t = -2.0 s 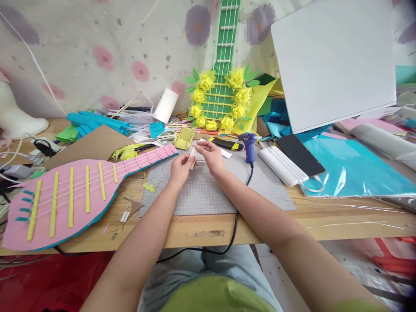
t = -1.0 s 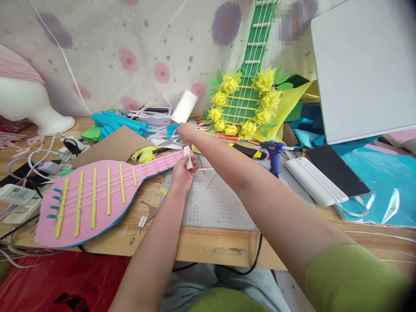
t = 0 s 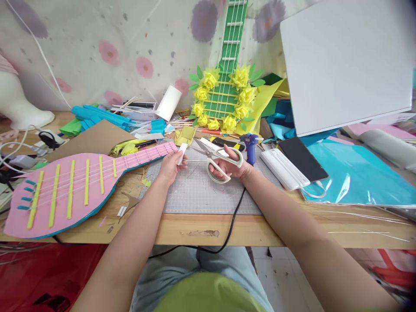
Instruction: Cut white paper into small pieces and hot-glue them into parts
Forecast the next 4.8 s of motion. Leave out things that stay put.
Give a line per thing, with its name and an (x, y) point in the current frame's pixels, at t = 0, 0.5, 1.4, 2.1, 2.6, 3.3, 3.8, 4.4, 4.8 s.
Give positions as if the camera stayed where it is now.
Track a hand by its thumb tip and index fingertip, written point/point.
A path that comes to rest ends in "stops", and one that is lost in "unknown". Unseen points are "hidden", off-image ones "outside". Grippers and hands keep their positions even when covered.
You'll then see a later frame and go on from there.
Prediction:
white-handled scissors: (218, 159) (219, 161) (223, 145) (220, 166) (225, 169) stops
right hand: (223, 143)/(212, 171) (223, 145)/(213, 172) (223, 143)/(219, 155) (222, 168)/(225, 163) (304, 159)/(306, 153) (311, 159)/(301, 149) (308, 158)/(301, 150) (283, 158)/(273, 156) (258, 161)/(251, 163)

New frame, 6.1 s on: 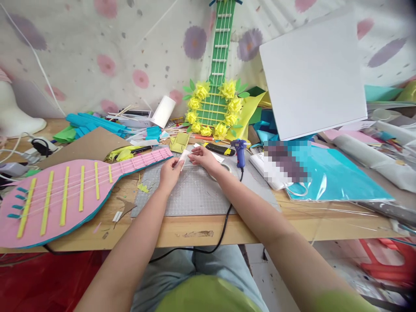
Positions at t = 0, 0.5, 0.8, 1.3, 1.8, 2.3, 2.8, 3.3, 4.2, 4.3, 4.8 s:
blue hot glue gun: (240, 150) (240, 150) (240, 150) (240, 150) (240, 150) (240, 150) (240, 150) (240, 150) (245, 141) (252, 136) (216, 157)
long white paper strip: (185, 156) (186, 156) (187, 157) (190, 152) (190, 161) (180, 166) (181, 168) (183, 169) (188, 172) stops
thin white stick: hidden hidden hidden hidden hidden hidden hidden (190, 165) (178, 161) (179, 161) (185, 161)
left hand: (184, 161)/(183, 164) (184, 160)/(184, 162) (182, 157)/(183, 162) (175, 159)/(171, 155) (192, 162)/(188, 160) (183, 159)/(179, 160) (184, 161)/(182, 160) (193, 163)/(194, 159) (182, 157)/(180, 158) (183, 157)/(181, 158) (187, 164)/(187, 165)
right hand: (188, 155)/(192, 152) (189, 153)/(192, 154) (193, 150)/(197, 150) (199, 145)/(203, 146) (191, 159)/(195, 156) (204, 160)/(198, 151) (200, 172)/(197, 169) (194, 167)/(197, 163) (238, 145)/(241, 147) (241, 141)/(243, 143) (209, 163)/(210, 168)

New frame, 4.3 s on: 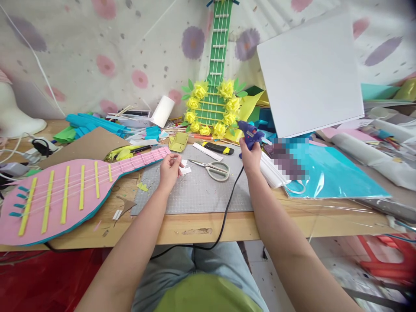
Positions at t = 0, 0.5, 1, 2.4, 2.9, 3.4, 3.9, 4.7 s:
blue hot glue gun: (250, 135) (215, 156) (213, 156) (212, 157) (212, 156) (213, 156) (230, 144) (225, 146)
left hand: (182, 156)/(180, 157) (186, 163)/(187, 163) (185, 161)/(186, 163) (186, 162)/(187, 164) (187, 162)/(187, 164) (187, 162)/(187, 164) (187, 162)/(187, 164) (177, 158)/(178, 159)
right hand: (240, 140)/(241, 142) (208, 161)/(209, 167) (206, 161)/(211, 166) (205, 162)/(209, 166) (205, 161)/(210, 166) (206, 160)/(210, 166) (221, 146)/(221, 152) (222, 151)/(226, 153)

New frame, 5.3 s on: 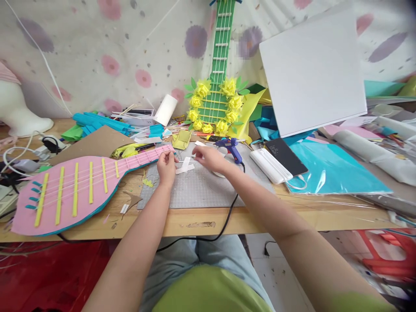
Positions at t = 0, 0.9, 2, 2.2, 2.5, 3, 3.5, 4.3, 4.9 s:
long white paper strip: (185, 169) (198, 158) (201, 161) (201, 161) (200, 161) (203, 163) (202, 164) (198, 162) (196, 158)
left hand: (173, 152)/(173, 153) (189, 159)/(189, 157) (191, 163)/(193, 157) (189, 162)/(194, 157) (189, 161)/(194, 156) (191, 162)/(197, 157) (191, 162)/(195, 155) (190, 158)/(192, 157) (192, 156)/(194, 159)
right hand: (198, 158)/(194, 155) (198, 162)/(196, 158) (202, 167)/(197, 162) (201, 166)/(196, 162) (200, 152)/(200, 158) (196, 150)/(200, 158) (196, 153)/(199, 159) (193, 154)/(196, 162) (196, 159)/(199, 164)

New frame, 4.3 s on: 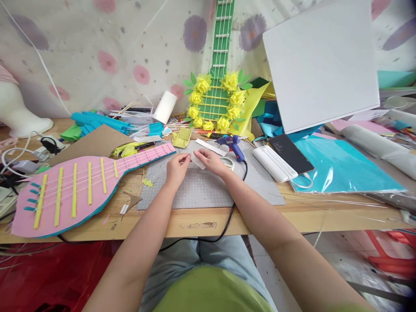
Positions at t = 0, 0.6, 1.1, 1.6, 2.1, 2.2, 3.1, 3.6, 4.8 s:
long white paper strip: (198, 161) (196, 157) (195, 157) (197, 154) (199, 153) (199, 152) (199, 149) (202, 148) (195, 151)
left hand: (190, 157)/(192, 156) (192, 155)/(194, 157) (192, 156)/(192, 156) (191, 154)/(190, 155) (190, 154)/(189, 155) (190, 154)/(189, 155) (190, 154)/(189, 152) (169, 149)/(170, 149) (190, 152)/(187, 155)
right hand: (193, 152)/(197, 160) (196, 158)/(199, 163) (196, 158)/(200, 161) (195, 156)/(199, 158) (196, 154)/(198, 156) (196, 154)/(198, 156) (189, 156)/(196, 150) (193, 154)/(200, 149) (196, 149)/(196, 151)

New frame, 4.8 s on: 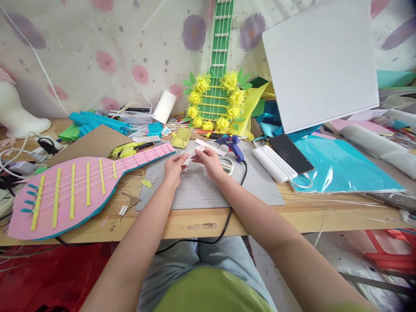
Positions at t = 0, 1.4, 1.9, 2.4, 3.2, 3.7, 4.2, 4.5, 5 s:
right hand: (195, 149)/(195, 152) (189, 157)/(195, 155) (195, 148)/(200, 154) (195, 149)/(199, 154) (192, 149)/(197, 153) (187, 157)/(193, 153) (189, 155)/(197, 152) (190, 154)/(197, 150) (196, 150)/(201, 148)

